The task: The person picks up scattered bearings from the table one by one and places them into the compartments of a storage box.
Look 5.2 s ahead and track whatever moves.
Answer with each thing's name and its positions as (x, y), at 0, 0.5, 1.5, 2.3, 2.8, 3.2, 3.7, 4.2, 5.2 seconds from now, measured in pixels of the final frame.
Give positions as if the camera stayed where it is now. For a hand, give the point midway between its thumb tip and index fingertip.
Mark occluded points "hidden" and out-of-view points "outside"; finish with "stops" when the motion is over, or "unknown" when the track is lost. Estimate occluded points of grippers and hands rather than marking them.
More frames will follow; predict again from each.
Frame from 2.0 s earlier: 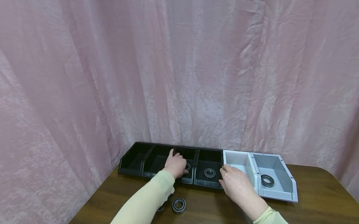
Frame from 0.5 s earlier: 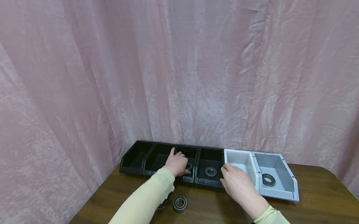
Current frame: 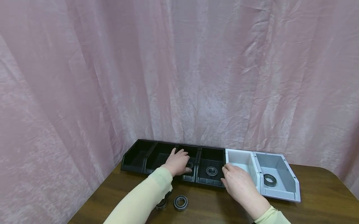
left hand: (189, 164) (189, 161) (190, 165) (190, 178) (188, 186) (187, 189) (184, 195) (182, 200) (180, 204)

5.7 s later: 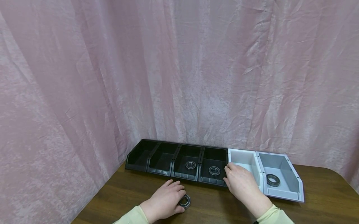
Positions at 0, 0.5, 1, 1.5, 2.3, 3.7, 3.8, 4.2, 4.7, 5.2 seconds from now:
metal ball bearing: (185, 201) (185, 201) (185, 201) (185, 201) (185, 198) (183, 188) (183, 187) (183, 184) (182, 179) (181, 173)

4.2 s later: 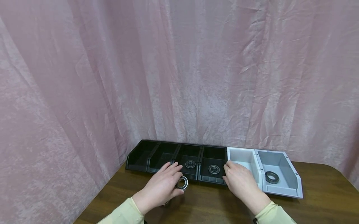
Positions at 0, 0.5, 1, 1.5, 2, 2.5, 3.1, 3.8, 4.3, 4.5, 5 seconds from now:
metal ball bearing: (182, 183) (182, 178) (180, 172) (179, 168) (178, 164) (178, 160) (175, 156) (171, 152) (169, 150) stops
left hand: (181, 183) (181, 179) (179, 173) (178, 169) (178, 165) (176, 161) (173, 156) (170, 153) (168, 151) stops

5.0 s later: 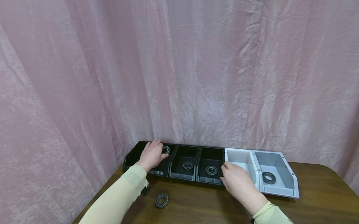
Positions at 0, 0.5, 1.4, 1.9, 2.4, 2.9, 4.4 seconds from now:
metal ball bearing: (165, 150) (164, 151) (163, 154) (164, 156) (165, 158) (165, 160) (166, 163)
left hand: (164, 150) (162, 151) (162, 154) (163, 156) (163, 159) (163, 160) (164, 165)

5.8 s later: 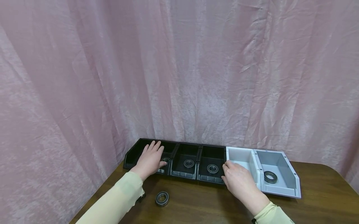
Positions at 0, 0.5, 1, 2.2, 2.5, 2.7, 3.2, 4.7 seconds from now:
left hand: (163, 155) (164, 157) (165, 164) (166, 182) (166, 186) (166, 188) (166, 193) (163, 198)

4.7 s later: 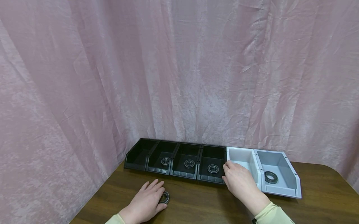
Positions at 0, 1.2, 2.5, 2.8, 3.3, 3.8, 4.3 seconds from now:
metal ball bearing: (164, 197) (164, 198) (162, 191) (160, 188) (157, 182) (154, 175) (151, 169)
left hand: (164, 198) (163, 198) (161, 192) (159, 189) (157, 182) (153, 176) (151, 170)

